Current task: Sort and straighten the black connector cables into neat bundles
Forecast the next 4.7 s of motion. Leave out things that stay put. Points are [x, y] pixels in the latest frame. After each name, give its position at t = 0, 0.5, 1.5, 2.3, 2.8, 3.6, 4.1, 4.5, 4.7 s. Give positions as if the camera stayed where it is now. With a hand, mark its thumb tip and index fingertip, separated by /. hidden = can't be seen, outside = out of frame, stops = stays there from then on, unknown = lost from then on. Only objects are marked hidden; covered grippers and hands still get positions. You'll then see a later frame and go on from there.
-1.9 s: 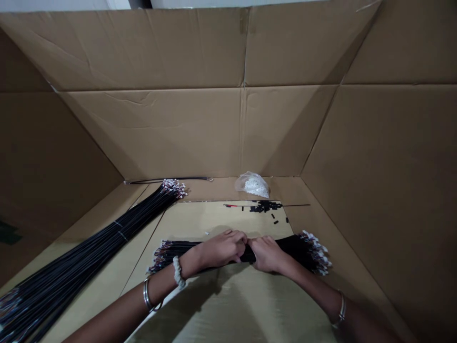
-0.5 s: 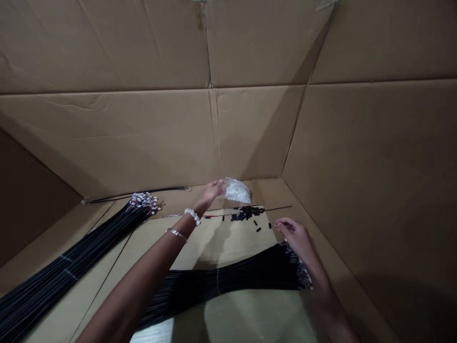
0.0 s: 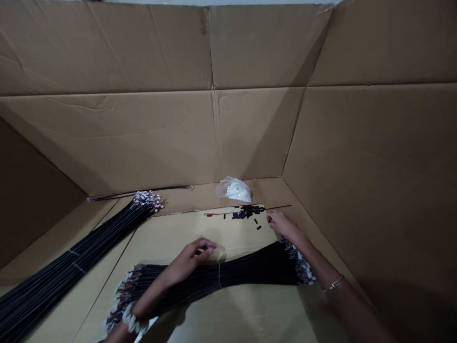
black cable bundle with white connectors: [219, 275] [219, 277] [220, 272] [219, 266] [226, 270] [232, 280] [235, 281] [234, 274] [238, 262]
left hand: [213, 249]/[216, 250] [182, 313]/[189, 266] [197, 292]/[211, 265] [210, 273]/[218, 250] [186, 264]/[193, 258] [157, 283]/[173, 264] [158, 289]/[172, 273] [159, 277]/[169, 268] [162, 253]/[175, 240]
right hand: [272, 224]/[266, 224] [254, 251]/[244, 232] [229, 284]/[220, 267] [228, 276]/[214, 249] [235, 284]/[220, 250] [242, 288]/[226, 262] [251, 287]/[227, 265] [250, 274]/[228, 255] [248, 267]/[234, 248]

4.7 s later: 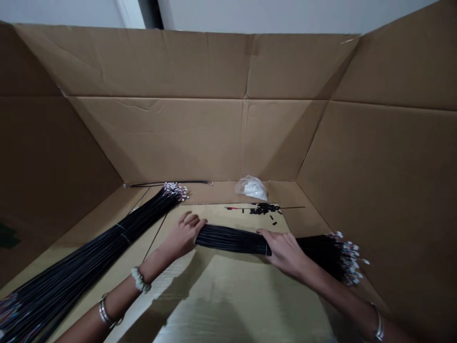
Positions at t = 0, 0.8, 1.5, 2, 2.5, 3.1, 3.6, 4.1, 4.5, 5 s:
black cable bundle with white connectors: [265, 245] [325, 222] [317, 221] stops
black cable bundle with white connectors: [125, 237] [125, 237] [118, 240] [119, 239] [117, 243] [118, 242] [117, 238] [215, 262] [220, 264] [212, 263]
left hand: [196, 233]/[206, 224] [166, 262]/[179, 247] [128, 243]/[127, 230] [128, 242]/[124, 234] [129, 250]/[130, 240] [130, 246]/[132, 248] [135, 241]/[144, 238] [211, 277]/[222, 259] [212, 275]/[223, 257] [209, 264]/[210, 270]
right hand: [270, 252]/[257, 236] [316, 221]/[319, 218] [261, 223]/[270, 235] [232, 234]/[243, 247] [233, 236]/[245, 248] [236, 234]/[247, 246] [224, 249]/[233, 254] [229, 280]/[219, 249] [235, 274]/[230, 261] [232, 273]/[225, 260]

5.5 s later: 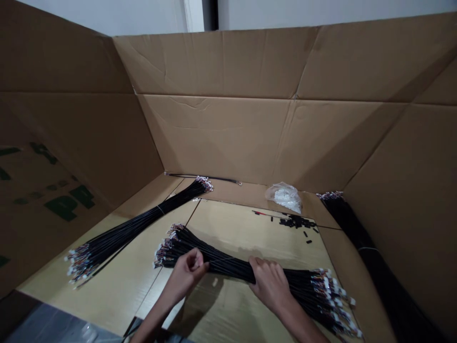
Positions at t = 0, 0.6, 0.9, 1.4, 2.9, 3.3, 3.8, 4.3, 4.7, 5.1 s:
black cable bundle with white connectors: [240, 270] [237, 271] [239, 269] [238, 266] [240, 266] [241, 262] [243, 255] [235, 259] [231, 255] [227, 246]
thin rubber band: [209, 263] [235, 266] [236, 274] [238, 266] [256, 280] [258, 275] [263, 262] [285, 276] [292, 273] [279, 262]
left hand: [215, 264]/[198, 267] [244, 278]/[244, 297] [240, 288]/[247, 263] [236, 279]/[244, 246] [246, 278]/[252, 262] [247, 277]/[251, 263] [248, 269]/[258, 270] [240, 269]/[248, 257] [236, 263]/[244, 251] [234, 260]/[240, 255]
right hand: [255, 283]/[247, 266] [249, 280]/[243, 267] [248, 279]/[242, 264] [241, 282]/[236, 272] [256, 294]/[253, 283] [259, 297]/[256, 285] [269, 283]/[264, 280] [297, 268]/[292, 268] [303, 264]/[300, 266] [294, 301]/[294, 297]

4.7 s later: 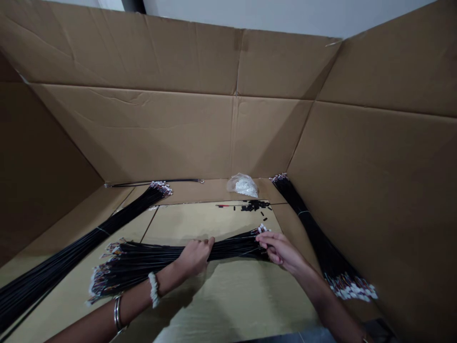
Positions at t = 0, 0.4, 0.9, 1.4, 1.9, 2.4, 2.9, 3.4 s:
black cable bundle with white connectors: [196, 254] [190, 247] [188, 244] [187, 248] [187, 252] [188, 253] [187, 252] [192, 258]
thin rubber band: [249, 251] [240, 245] [249, 237] [263, 238] [265, 232] [268, 231] [266, 231] [259, 236]
right hand: [256, 240]/[255, 242] [254, 273]/[254, 270] [282, 254]/[286, 263] [279, 237]/[289, 245] [271, 227]/[281, 232] [274, 226]/[284, 233] [266, 228]/[274, 229] [257, 228]/[259, 235]

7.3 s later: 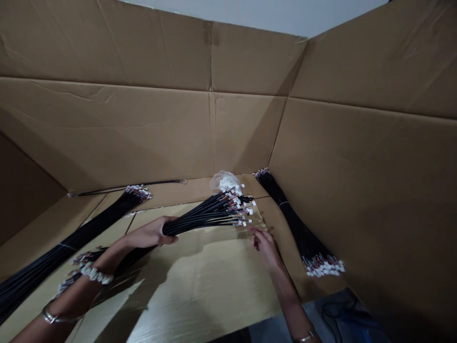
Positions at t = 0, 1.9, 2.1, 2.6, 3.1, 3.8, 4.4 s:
black cable bundle with white connectors: [159, 232] [179, 259] [177, 259] [175, 261] [179, 261] [176, 261] [172, 264]
left hand: [178, 238]/[182, 231] [189, 271]/[194, 258] [189, 270]/[195, 258] [186, 272]/[193, 258] [190, 271]/[199, 258] [192, 269]/[199, 253] [208, 262]/[212, 245]

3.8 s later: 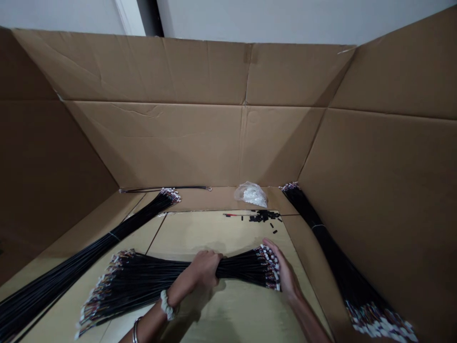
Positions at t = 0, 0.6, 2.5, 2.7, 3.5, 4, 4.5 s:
left hand: [214, 282]/[221, 265] [230, 278]/[235, 260] [236, 270]/[242, 252] [238, 273]/[244, 254] [235, 292]/[236, 252] [180, 290]/[180, 251] [172, 288]/[175, 254]

